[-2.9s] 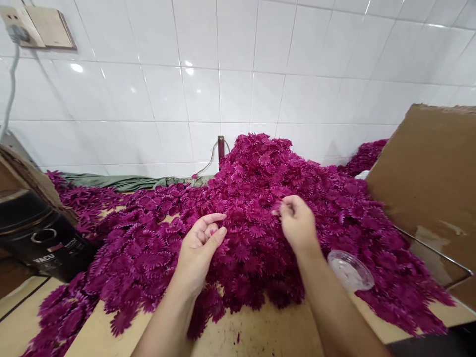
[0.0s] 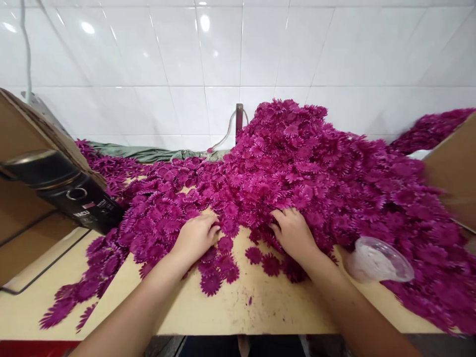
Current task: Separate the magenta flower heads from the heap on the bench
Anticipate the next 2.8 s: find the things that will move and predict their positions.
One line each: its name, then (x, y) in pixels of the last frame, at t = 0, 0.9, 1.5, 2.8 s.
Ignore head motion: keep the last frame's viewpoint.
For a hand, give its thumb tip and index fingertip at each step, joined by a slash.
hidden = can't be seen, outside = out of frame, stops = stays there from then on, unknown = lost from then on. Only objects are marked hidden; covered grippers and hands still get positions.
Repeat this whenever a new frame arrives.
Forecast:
small stack of magenta flower heads: hidden (236, 229) (285, 233) (191, 228)
left hand: (217, 226)/(220, 226) (241, 204)/(249, 209) (286, 236)/(279, 227) (187, 212)/(207, 224)
right hand: (276, 222)/(272, 219) (235, 239)/(235, 223) (292, 233)/(280, 228) (190, 237)/(185, 246)

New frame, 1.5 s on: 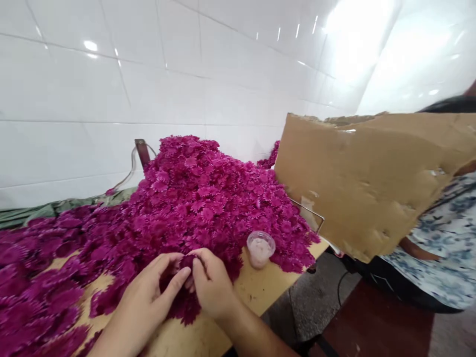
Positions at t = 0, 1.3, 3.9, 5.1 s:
small stack of magenta flower heads: (187, 264) (28, 335) hidden (159, 254)
left hand: (184, 268)/(183, 260) (18, 313)/(70, 310) (138, 217)/(134, 204) (154, 255)/(159, 250)
right hand: (193, 260)/(183, 260) (19, 356)/outside (169, 219)/(142, 207) (239, 256)/(254, 263)

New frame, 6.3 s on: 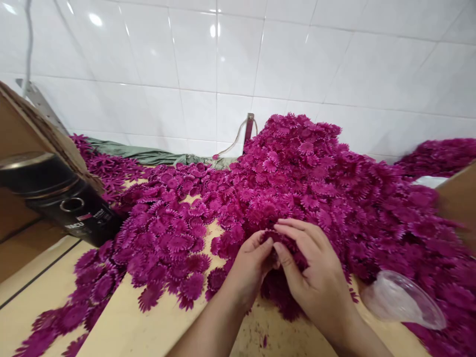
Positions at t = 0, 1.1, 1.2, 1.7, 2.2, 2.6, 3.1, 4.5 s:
small stack of magenta flower heads: (274, 241) (270, 240) (264, 242) (282, 225) (299, 228) hidden hidden hidden
single magenta flower head: hidden hidden hidden hidden hidden (318, 232) (294, 239) hidden
left hand: (279, 241)/(277, 239) (267, 240)/(271, 239) (266, 240)/(270, 240) (282, 233)/(280, 217) (308, 237)/(310, 219) (230, 231)/(226, 227) (228, 225)/(229, 215) (206, 230)/(218, 221)
right hand: (281, 246)/(274, 230) (288, 233)/(282, 228) (288, 230)/(283, 222) (289, 211)/(291, 231) (311, 223)/(311, 240) (320, 224)/(320, 240) (294, 232)/(291, 243) (236, 235)/(234, 243)

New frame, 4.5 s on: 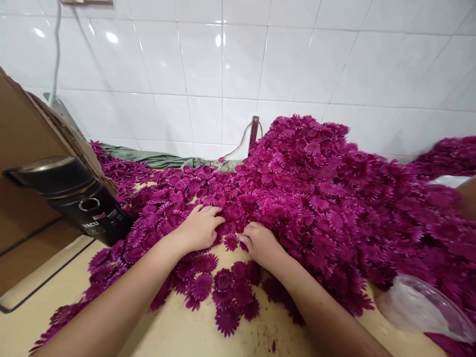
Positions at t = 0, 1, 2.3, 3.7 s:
small stack of magenta flower heads: hidden (280, 240) (267, 258) (263, 255)
left hand: (212, 231)/(224, 222) (285, 241)/(285, 238) (279, 256)/(272, 249) (275, 249)/(272, 263)
right hand: (241, 236)/(240, 244) (290, 230)/(283, 223) (311, 218)/(309, 232) (300, 198)/(295, 199)

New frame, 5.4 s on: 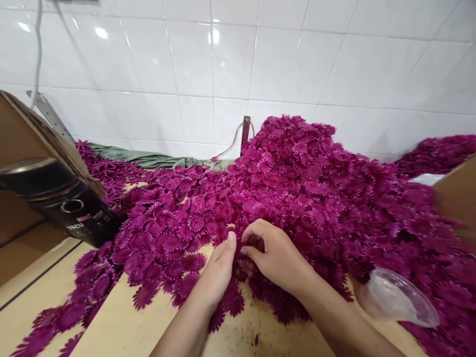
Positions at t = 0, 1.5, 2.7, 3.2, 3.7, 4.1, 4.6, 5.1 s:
small stack of magenta flower heads: (239, 252) (234, 236) (231, 222) (237, 229) (239, 230) (234, 226) (236, 230) (240, 222)
right hand: (246, 248)/(242, 246) (258, 219)/(263, 215) (279, 198)/(280, 191) (232, 236)/(229, 226) (242, 228)/(232, 227) (240, 213)/(243, 231) (240, 236)/(232, 231) (248, 213)/(247, 223)

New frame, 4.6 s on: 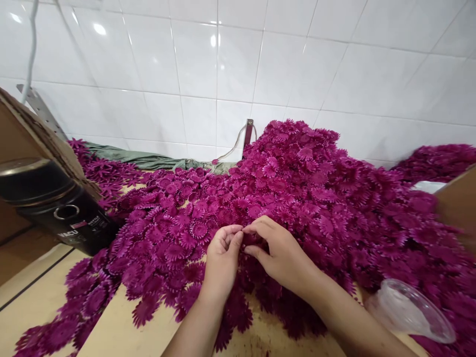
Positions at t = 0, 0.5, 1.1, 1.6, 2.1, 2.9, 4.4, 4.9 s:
small stack of magenta flower heads: (246, 239) (250, 231) (242, 226) (244, 236) (241, 240) (244, 237) (251, 237) (253, 239)
left hand: (245, 232)/(242, 229) (255, 239)/(248, 224) (250, 232)/(244, 236) (247, 233)/(241, 231) (244, 234)/(246, 235) (251, 236)/(249, 231) (255, 238)/(256, 240) (253, 234)/(254, 238)
right hand: (250, 246)/(241, 240) (258, 221)/(258, 232) (267, 185)/(269, 197) (264, 196)/(271, 205) (253, 217)/(258, 217) (248, 228)/(252, 233) (250, 235)/(247, 230) (253, 243)/(248, 235)

